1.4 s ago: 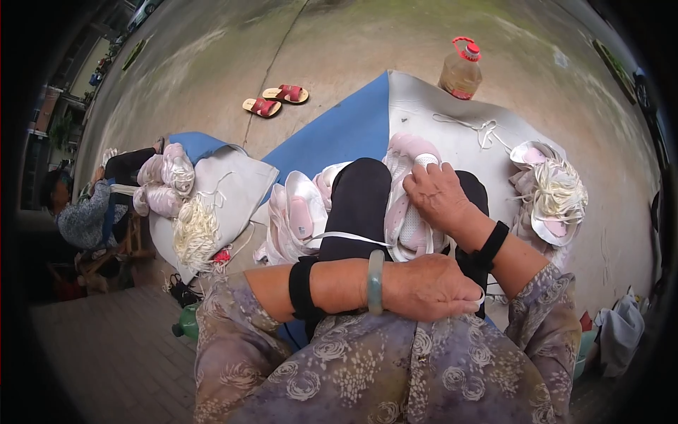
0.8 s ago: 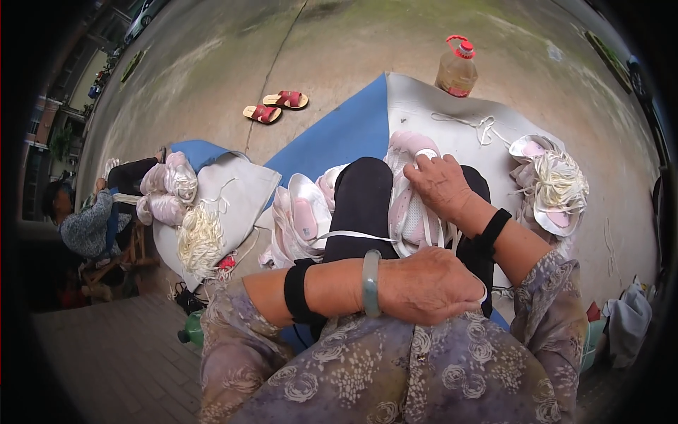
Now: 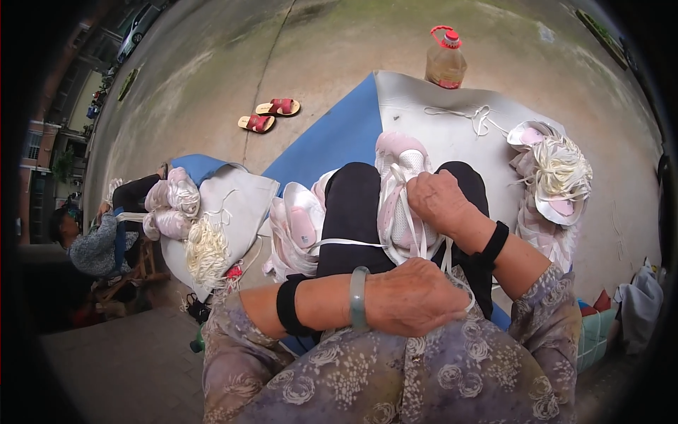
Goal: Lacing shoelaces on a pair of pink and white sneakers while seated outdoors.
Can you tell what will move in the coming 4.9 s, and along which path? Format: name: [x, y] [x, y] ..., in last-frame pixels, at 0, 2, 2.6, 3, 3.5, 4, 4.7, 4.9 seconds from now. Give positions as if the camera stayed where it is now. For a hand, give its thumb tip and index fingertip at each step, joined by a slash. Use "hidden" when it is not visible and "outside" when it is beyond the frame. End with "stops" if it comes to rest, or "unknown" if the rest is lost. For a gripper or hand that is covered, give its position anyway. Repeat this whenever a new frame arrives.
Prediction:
white flat shoelace: [417, 231] [424, 256] [435, 235] [422, 239] [448, 216] [407, 192] [416, 193] [423, 179]
left hand: [457, 317]/[439, 308] [447, 376]/[466, 360] [476, 363]/[469, 354] [476, 365]/[467, 354] [428, 364]/[426, 349] [241, 193]/[250, 205] [391, 205]/[399, 193] [405, 198]/[401, 191]
right hand: [419, 198]/[421, 192] [440, 191]/[442, 194] [424, 216]/[410, 198] [454, 207]/[446, 201] [448, 180]/[438, 168] [540, 222]/[538, 223] [448, 203]/[445, 194] [448, 173]/[448, 169]

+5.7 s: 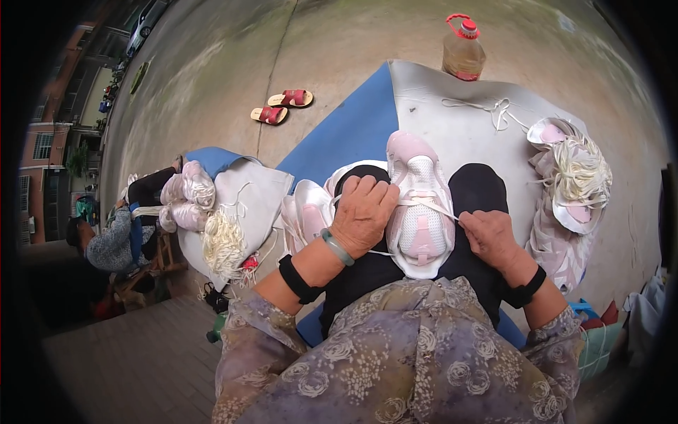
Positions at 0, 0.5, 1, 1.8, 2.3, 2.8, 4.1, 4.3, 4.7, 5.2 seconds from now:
white flat shoelace: [426, 204] [422, 204] [413, 202] [422, 203] [422, 200] [419, 201] [413, 202] [408, 201] [409, 196] [412, 193]
left hand: [386, 204]/[395, 189] [344, 223]/[353, 216] [201, 213]/[200, 208] [391, 201]/[395, 214] [380, 174]/[392, 184] [375, 197]/[383, 208] [397, 205]/[400, 214] [395, 204]/[397, 211] [396, 196]/[398, 206] [398, 195]/[394, 200]
right hand: [468, 227]/[469, 226] [543, 226]/[543, 222] [635, 251]/[637, 243] [452, 210]/[449, 217] [451, 198]/[451, 200] [444, 202]/[448, 203] [410, 220]/[412, 225] [417, 226]/[413, 216] [421, 222]/[415, 203] [420, 220]/[418, 200]

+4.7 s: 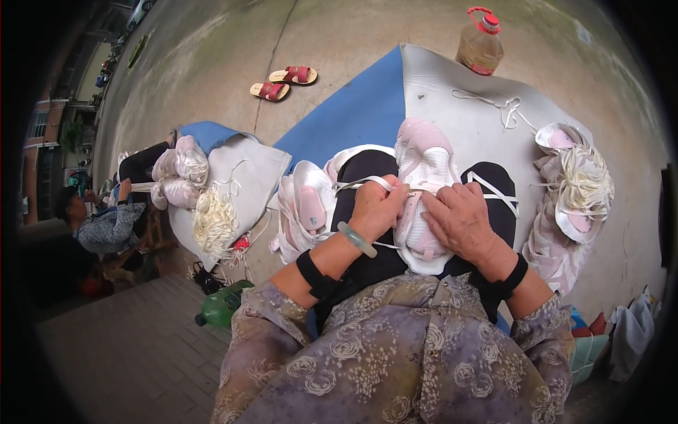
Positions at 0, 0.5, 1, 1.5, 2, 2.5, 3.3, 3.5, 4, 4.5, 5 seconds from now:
pink and white sneaker upper: [426, 195] [426, 196] [428, 197] [425, 192] [425, 193] [430, 201] [430, 201] [429, 201] [429, 203] [435, 206] [436, 205]
white flat shoelace: [421, 189] [424, 186] [423, 185] [420, 184] [416, 183] [444, 199] [440, 196] [438, 197] [442, 205] [450, 209] [452, 201]
left hand: [406, 187]/[406, 198] [408, 187]/[403, 191] [417, 208]/[405, 190] [406, 209]/[401, 198] [411, 204]/[409, 199] [410, 205]/[411, 194] [407, 183]/[416, 173] [389, 175]/[398, 164] [400, 192]/[402, 188] [429, 203]/[429, 197] [437, 208]/[434, 201]
right hand: [431, 217]/[427, 197] [430, 215]/[430, 195] [436, 208]/[433, 197] [417, 211]/[422, 208] [420, 199]/[424, 201] [532, 253]/[536, 259] [465, 234]/[467, 218] [462, 232]/[466, 220] [532, 275]/[530, 282] [472, 238]/[490, 208] [450, 221]/[460, 194]

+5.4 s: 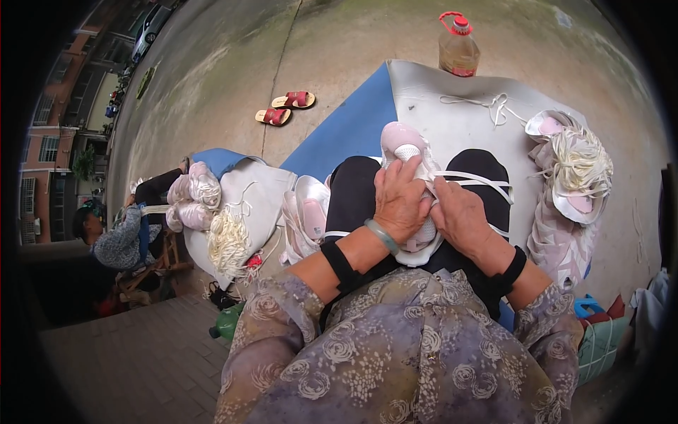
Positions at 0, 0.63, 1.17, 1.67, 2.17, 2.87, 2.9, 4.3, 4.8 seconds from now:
white flat shoelace: [436, 182] [437, 183] [400, 192] [408, 189] [423, 189] [408, 192] [407, 192] [419, 232] [406, 237]
left hand: [427, 200]/[422, 192] [429, 195]/[425, 191] [253, 231]/[252, 226] [374, 208]/[378, 186] [405, 214]/[408, 189] [387, 196]/[376, 199] [384, 197]/[373, 200] [389, 345]/[377, 332] [374, 346]/[366, 335]
right hand: [435, 206]/[439, 189] [443, 198]/[437, 192] [433, 211]/[454, 174] [436, 179]/[437, 167] [447, 186]/[445, 184] [426, 188]/[438, 192] [425, 187]/[438, 192] [425, 194]/[425, 191] [420, 196]/[419, 191]

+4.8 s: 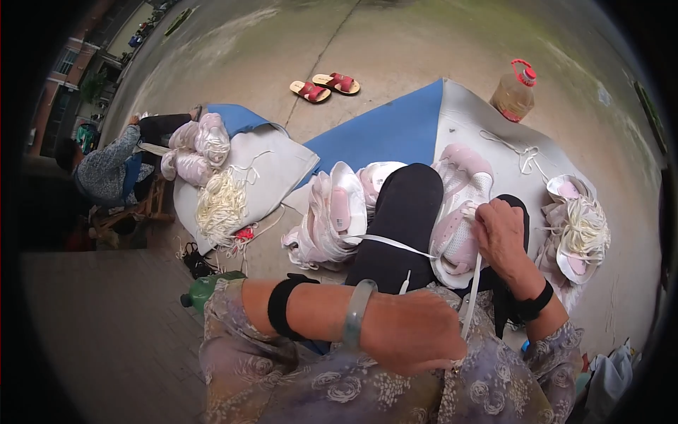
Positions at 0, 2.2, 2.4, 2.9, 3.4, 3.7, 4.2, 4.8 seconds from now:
white flat shoelace: [476, 260] [471, 214] stops
left hand: [441, 361]/[434, 349] [445, 194]/[442, 203] [445, 192]/[441, 200] [440, 200]/[437, 209] [444, 216]/[441, 219] [445, 210]/[442, 212] [445, 206]/[443, 211] [451, 209]/[443, 208]
right hand: [478, 223]/[481, 219] [496, 225]/[491, 225] [493, 229]/[493, 229] [491, 212]/[493, 213] [491, 229]/[492, 226] [490, 230]/[493, 228] [487, 229]/[491, 227] [502, 229]/[505, 231]

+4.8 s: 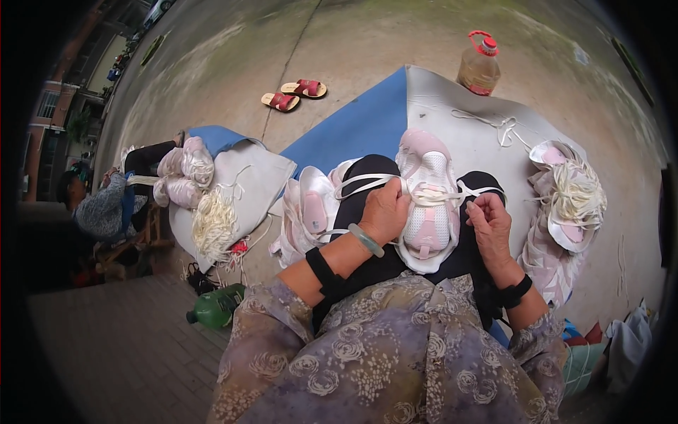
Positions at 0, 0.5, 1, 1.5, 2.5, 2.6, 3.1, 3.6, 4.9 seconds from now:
white flat shoelace: [431, 195] [426, 190] [420, 187] [437, 204] stops
left hand: [408, 195]/[399, 194] [408, 220]/[404, 202] [406, 209]/[410, 196] [411, 213]/[413, 202] [405, 176]/[408, 178] [402, 167]/[409, 168] [410, 194]/[415, 182] [403, 207]/[404, 199] [402, 198]/[404, 190]
right hand: [468, 205]/[471, 207] [420, 217]/[424, 214] [413, 211]/[418, 209] [527, 281]/[530, 282] [461, 238]/[464, 220] [460, 235]/[462, 219] [529, 260]/[531, 268] [516, 268]/[521, 276] [494, 262]/[498, 265]

